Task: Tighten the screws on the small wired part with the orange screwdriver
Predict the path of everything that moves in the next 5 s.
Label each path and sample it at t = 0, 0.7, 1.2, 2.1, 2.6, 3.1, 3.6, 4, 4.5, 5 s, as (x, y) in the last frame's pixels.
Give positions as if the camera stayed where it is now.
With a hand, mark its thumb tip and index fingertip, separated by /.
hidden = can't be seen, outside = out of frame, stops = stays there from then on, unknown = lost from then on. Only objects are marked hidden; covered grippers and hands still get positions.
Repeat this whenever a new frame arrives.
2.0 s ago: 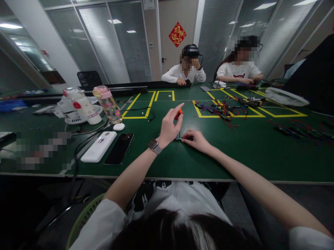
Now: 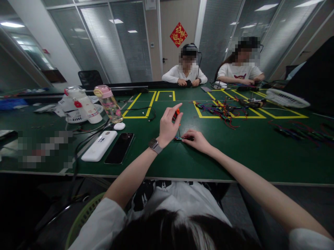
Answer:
orange-handled screwdriver: (178, 122) (172, 124) (168, 126) (171, 134) stops
small black wired part: (181, 139) (181, 139) (181, 138) (186, 137) stops
left hand: (182, 113)/(182, 104) (179, 115)/(186, 103) (178, 128)/(175, 129) (181, 141)/(178, 138) (181, 142)/(179, 138) (182, 142)/(180, 137) (185, 136)/(183, 134) (182, 135)/(181, 136) (183, 137)/(181, 137) (181, 133)/(181, 134)
right hand: (183, 140)/(181, 139) (183, 140)/(181, 139) (183, 140)/(180, 137) (182, 139)/(181, 140) (185, 134)/(184, 136) (185, 137)/(184, 139) (187, 133)/(185, 133) (184, 143)/(185, 135) (185, 142)/(185, 137) (185, 142)/(183, 139)

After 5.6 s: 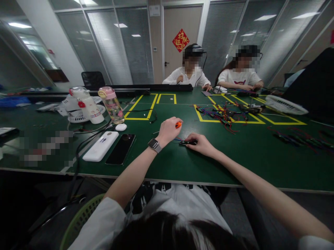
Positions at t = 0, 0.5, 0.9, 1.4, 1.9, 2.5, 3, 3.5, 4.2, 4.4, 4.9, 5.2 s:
small black wired part: (188, 142) (205, 149) (255, 152) (276, 138) (278, 135) (278, 134) (276, 133) (276, 134) stops
right hand: (187, 145)/(185, 142) (204, 152)/(201, 150) (250, 155)/(250, 152) (269, 142)/(270, 140) (271, 137)/(273, 137) (273, 136)/(274, 137) (274, 136)/(275, 137) (250, 126)/(252, 127) (225, 122)/(226, 123) stops

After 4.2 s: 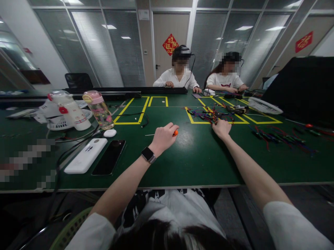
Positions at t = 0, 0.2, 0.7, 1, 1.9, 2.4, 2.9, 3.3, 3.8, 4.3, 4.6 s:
orange-handled screwdriver: (165, 133) (165, 133) (166, 134) (166, 134) (160, 125) (164, 133) (166, 131) (171, 131) stops
small black wired part: (216, 122) (215, 121) (216, 120) (217, 120) (172, 145) (170, 148) stops
left hand: (176, 132)/(179, 129) (176, 132)/(179, 129) (176, 132)/(179, 129) (176, 132)/(178, 129) (169, 116)/(164, 129) (162, 113)/(162, 127) (165, 113)/(169, 125) (173, 118)/(179, 115) (175, 119)/(179, 117) (176, 120)/(179, 119) (174, 119)/(176, 118)
right hand: (214, 124)/(216, 124) (214, 124)/(216, 124) (215, 122)/(216, 123) (214, 122)/(216, 123) (170, 147)/(168, 144) (169, 148)/(168, 148) stops

